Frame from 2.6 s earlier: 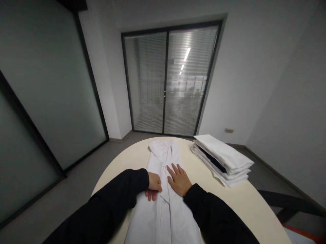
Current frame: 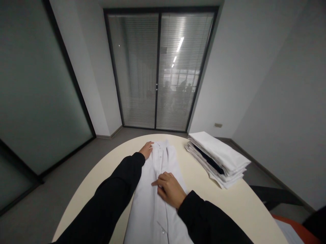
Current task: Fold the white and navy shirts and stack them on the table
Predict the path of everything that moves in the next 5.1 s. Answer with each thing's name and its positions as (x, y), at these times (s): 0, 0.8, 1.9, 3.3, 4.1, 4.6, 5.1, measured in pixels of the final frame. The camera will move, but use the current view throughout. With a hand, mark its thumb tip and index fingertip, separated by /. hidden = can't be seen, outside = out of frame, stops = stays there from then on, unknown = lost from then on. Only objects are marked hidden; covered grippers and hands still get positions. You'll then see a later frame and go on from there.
white button-up shirt: (159, 191) (158, 198) (160, 210) (157, 210) (160, 203) (160, 203) (161, 196)
left hand: (152, 148)/(154, 143) (152, 165)/(156, 160) (156, 214)/(158, 217) outside (154, 200)/(157, 183) (144, 160)/(144, 153) (149, 152)/(150, 150)
right hand: (160, 188)/(152, 186) (160, 193)/(151, 191) (174, 236)/(166, 239) (168, 234)/(160, 228) (167, 243)/(155, 204) (177, 166)/(178, 159) (173, 155)/(172, 152)

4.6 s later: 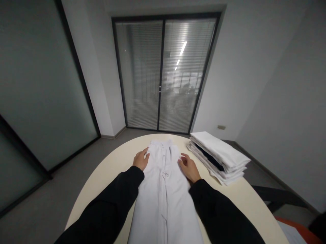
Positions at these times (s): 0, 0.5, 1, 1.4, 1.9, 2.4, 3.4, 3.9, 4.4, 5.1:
white button-up shirt: (164, 190) (164, 186) (164, 188) (164, 189) (167, 190) (167, 204) (168, 199) (169, 202) stops
left hand: (149, 154)/(148, 148) (153, 148)/(154, 146) (154, 149)/(151, 147) (153, 150)/(150, 150) (156, 149)/(151, 148) (153, 186)/(154, 172) (158, 182)/(153, 175) (146, 178)/(149, 179) (146, 167)/(143, 163) (153, 188)/(151, 164)
right hand: (180, 160)/(180, 154) (176, 151)/(175, 148) (175, 154)/(175, 150) (174, 153)/(176, 155) (178, 156)/(179, 154) (184, 195)/(181, 166) (180, 176)/(179, 169) (186, 179)/(187, 178) (182, 177)/(192, 163) (180, 187)/(178, 171)

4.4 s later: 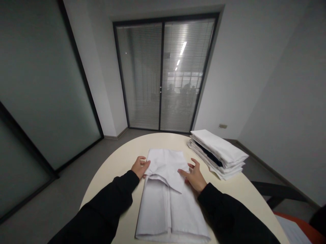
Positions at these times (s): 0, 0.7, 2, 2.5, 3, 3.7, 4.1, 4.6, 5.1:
white button-up shirt: (169, 192) (168, 192) (168, 192) (168, 191) (168, 192) (170, 174) (169, 182) (169, 176) (169, 177)
left hand: (149, 162)/(145, 159) (154, 180)/(152, 159) (154, 176)/(155, 167) (150, 170)/(153, 168) (149, 182)/(151, 179) (154, 172)/(156, 170) (154, 180)/(154, 176) (156, 176)/(156, 172) (151, 177)/(154, 176)
right hand: (181, 170)/(191, 158) (179, 178)/(178, 164) (181, 177)/(180, 172) (188, 172)/(186, 170) (190, 185)/(182, 180) (188, 173)/(182, 172) (191, 184)/(187, 180) (189, 180)/(183, 178) (188, 183)/(184, 181)

